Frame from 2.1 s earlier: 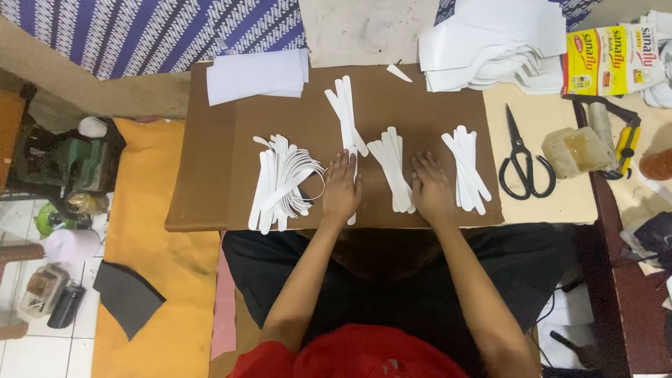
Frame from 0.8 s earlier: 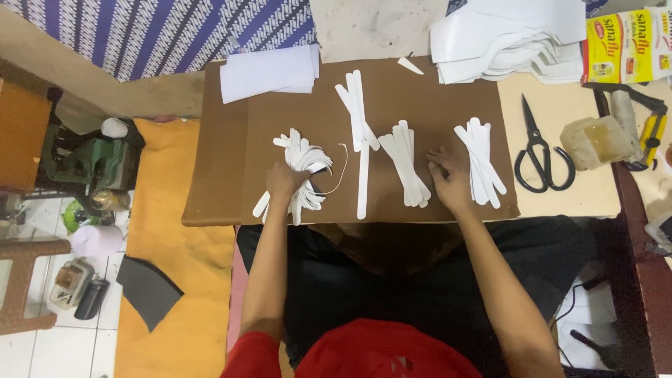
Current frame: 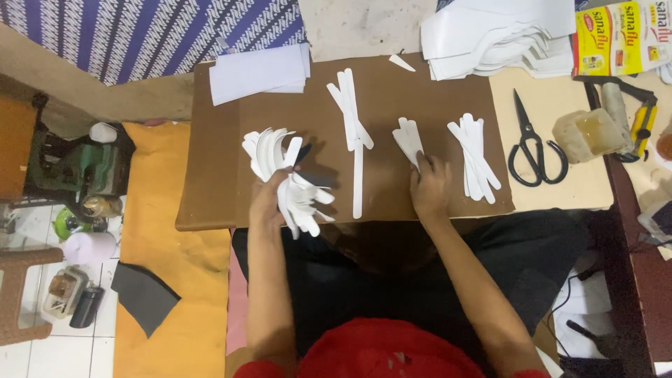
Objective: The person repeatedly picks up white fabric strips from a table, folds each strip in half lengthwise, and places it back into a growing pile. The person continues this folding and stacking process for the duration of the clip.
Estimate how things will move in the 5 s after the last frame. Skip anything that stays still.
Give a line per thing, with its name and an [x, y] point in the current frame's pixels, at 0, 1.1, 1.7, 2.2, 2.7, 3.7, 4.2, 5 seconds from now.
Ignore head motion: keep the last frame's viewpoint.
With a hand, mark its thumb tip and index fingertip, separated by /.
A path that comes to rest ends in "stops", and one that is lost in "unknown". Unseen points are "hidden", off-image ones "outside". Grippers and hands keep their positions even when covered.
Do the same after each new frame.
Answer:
large bundle of curled white strips: [284, 181] [342, 179] [318, 166] [321, 160] stops
white fabric strip: hidden [352, 192] [412, 150] [369, 154] [374, 153] [440, 193] [453, 151] [453, 152]
black fabric scrap: [312, 170] hidden [340, 170] hidden hidden [348, 164] stops
left hand: [296, 165]/[289, 160] [356, 149]/[338, 166] [324, 160]/[269, 148] [344, 152]/[348, 154] [342, 156]/[341, 161] [331, 170]/[333, 165] [315, 165]/[301, 163] [376, 177]/[372, 176]
right hand: [415, 166]/[418, 154] [352, 174]/[362, 170] [405, 144]/[423, 131] [396, 151]/[402, 144] [417, 161]/[427, 152] [435, 188]/[435, 183] [448, 149]/[452, 140] [449, 145]/[453, 143]

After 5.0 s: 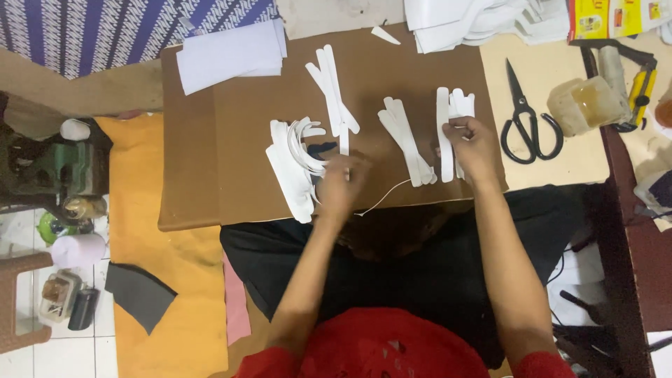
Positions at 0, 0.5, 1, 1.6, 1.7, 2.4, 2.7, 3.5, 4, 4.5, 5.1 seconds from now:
white fabric strip: [444, 134] [424, 143] [404, 142] hidden hidden hidden hidden hidden hidden hidden hidden
white fabric strip: hidden hidden hidden hidden hidden [371, 151] [373, 148] [367, 174] [391, 174] [394, 166] [377, 160]
thin white thread: [383, 196] [402, 185] [401, 196] hidden hidden hidden hidden hidden hidden hidden hidden
left hand: [364, 166]/[360, 164] [395, 187]/[387, 184] [384, 210]/[385, 202] [307, 141]/[298, 150] [300, 141]/[297, 147] [356, 126]/[356, 126] [358, 123]/[358, 123] [357, 146]/[357, 152] [341, 171]/[343, 167] [330, 173]/[331, 171] [348, 153]/[339, 156]
right hand: [440, 127]/[444, 124] [423, 131]/[427, 129] [410, 139]/[416, 134] [405, 133]/[418, 129] [407, 130]/[418, 128] [380, 171]/[380, 156] [392, 171]/[388, 159] [384, 206]/[379, 192] [393, 196]/[396, 178] [397, 188]/[400, 169] [381, 187]/[384, 168]

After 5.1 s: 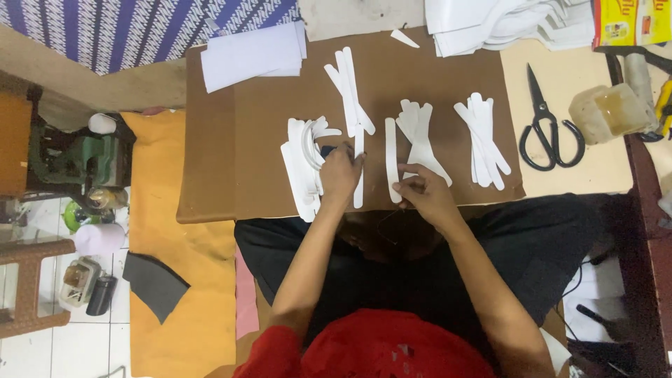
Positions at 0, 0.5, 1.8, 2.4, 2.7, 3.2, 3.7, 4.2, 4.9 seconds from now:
white fabric strip: [392, 161] [401, 163] [383, 107] hidden hidden hidden hidden hidden hidden
white fabric strip: [359, 168] [365, 163] hidden [340, 79] [337, 83] stops
white fabric strip: hidden hidden hidden hidden hidden hidden [305, 139] [354, 155] [359, 155]
white fabric strip: hidden hidden hidden hidden hidden hidden [304, 139] [353, 155] [357, 155]
small stack of white strips: [350, 91] [350, 91] [386, 74] [382, 81] stops
left hand: [363, 153]/[354, 156] [365, 152]/[357, 151] [381, 93]/[376, 103] [343, 89]/[334, 91] [335, 85]/[328, 87] [316, 145]/[299, 146] [314, 140]/[311, 150] [340, 126]/[351, 126] [336, 116]/[347, 100]
right hand: [394, 187]/[397, 169] [404, 186]/[407, 170] [384, 128]/[389, 109] [370, 144]/[377, 129] [373, 165]/[378, 155] [395, 198]/[393, 191] [397, 185]/[398, 181] [370, 187]/[376, 167] [364, 229]/[375, 180]

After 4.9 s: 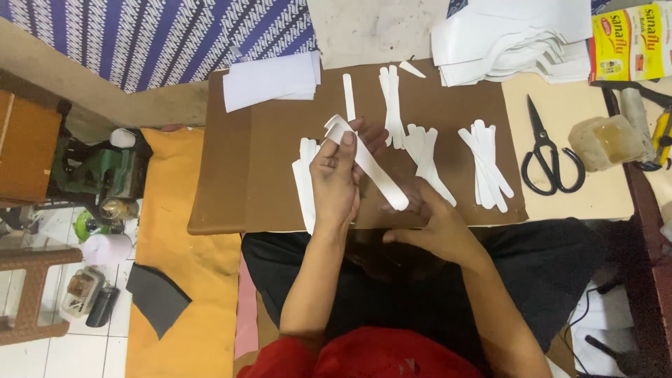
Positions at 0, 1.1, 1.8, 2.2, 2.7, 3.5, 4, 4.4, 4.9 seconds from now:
white fabric strip: [370, 168] [379, 210] [446, 173] [390, 148] [345, 107] [347, 96] [351, 106] stops
white fabric strip: [368, 169] [371, 211] [378, 198] [366, 191] [355, 167] [380, 168] [404, 161] [395, 155] [388, 152]
left hand: [350, 132]/[359, 119] [375, 198]/[376, 199] [379, 194]/[383, 188] [367, 193]/[366, 187] [357, 173]/[355, 166] [352, 118]/[350, 109] [383, 137]/[393, 150] [359, 147]/[372, 144] [365, 148]/[374, 144]
right hand: [372, 240]/[384, 193] [379, 211]/[390, 208] [448, 181]/[452, 176] [396, 156]/[397, 151] [371, 130]/[379, 137] [388, 181]/[391, 177] [416, 162]/[411, 158] [428, 160]/[441, 156] [415, 159]/[433, 145]

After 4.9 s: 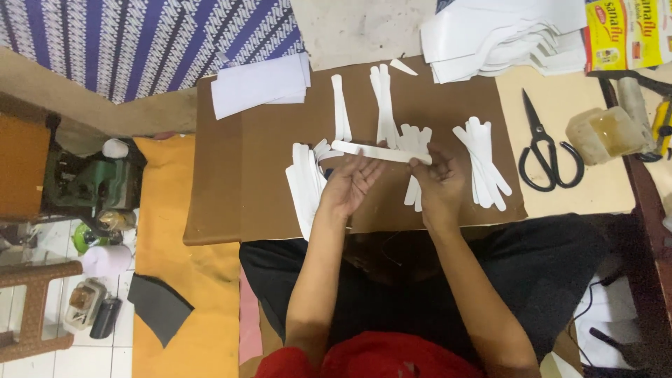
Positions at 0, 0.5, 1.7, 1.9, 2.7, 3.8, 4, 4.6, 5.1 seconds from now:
white fabric strip: [382, 153] [344, 117] hidden hidden hidden hidden hidden hidden hidden
white fabric strip: hidden hidden [306, 170] [341, 169] [356, 174] [336, 110] [337, 111] hidden hidden
black fabric scrap: [328, 173] [328, 173] [328, 173] [328, 173] [328, 173] [328, 173] [328, 173] [328, 173] [354, 176]
left hand: [359, 151]/[369, 146] [348, 115]/[340, 126] [313, 169]/[308, 170] [329, 166]/[326, 171] [342, 175]/[339, 175] [337, 112]/[330, 115] [317, 159]/[311, 160] [322, 184]/[311, 185] [349, 172]/[349, 182]
right hand: [410, 161]/[427, 145] [392, 192]/[403, 178] [372, 189]/[378, 186] [354, 201]/[377, 164] [389, 173]/[388, 175] [385, 191]/[389, 188] [378, 193]/[385, 186] [350, 190]/[348, 187] [366, 209]/[357, 205]

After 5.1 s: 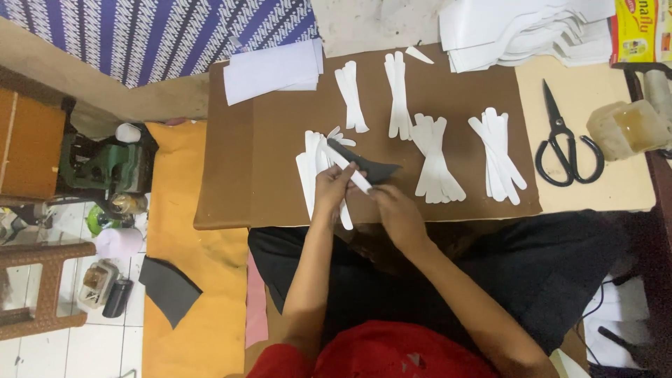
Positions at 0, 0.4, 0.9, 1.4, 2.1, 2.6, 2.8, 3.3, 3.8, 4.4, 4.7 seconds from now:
white fabric strip: [350, 170] [375, 169] [384, 162] [385, 157] [350, 102] hidden hidden hidden hidden hidden hidden
white fabric strip: hidden hidden hidden hidden hidden hidden [313, 155] [368, 166] [366, 156] [348, 102] [352, 100]
black fabric scrap: [368, 166] [374, 172] [374, 172] [374, 172] [374, 172] [375, 224] hidden hidden hidden hidden hidden
left hand: [360, 163]/[360, 173] [360, 154]/[360, 154] [360, 156]/[363, 155] [365, 153]/[362, 153] [361, 105]/[361, 105] [325, 163]/[311, 164] [319, 158]/[312, 164] [346, 159]/[347, 164] [361, 159]/[353, 157] [348, 105]/[341, 108] [335, 102]/[328, 105]
right hand: [377, 200]/[368, 196] [401, 184]/[409, 175] [422, 169]/[441, 150] [418, 169]/[432, 156] [391, 150]/[402, 141] [397, 250]/[400, 238] [387, 236]/[398, 231] [397, 173]/[407, 157] [402, 177]/[405, 169] [403, 200]/[402, 194] [405, 198]/[404, 195]

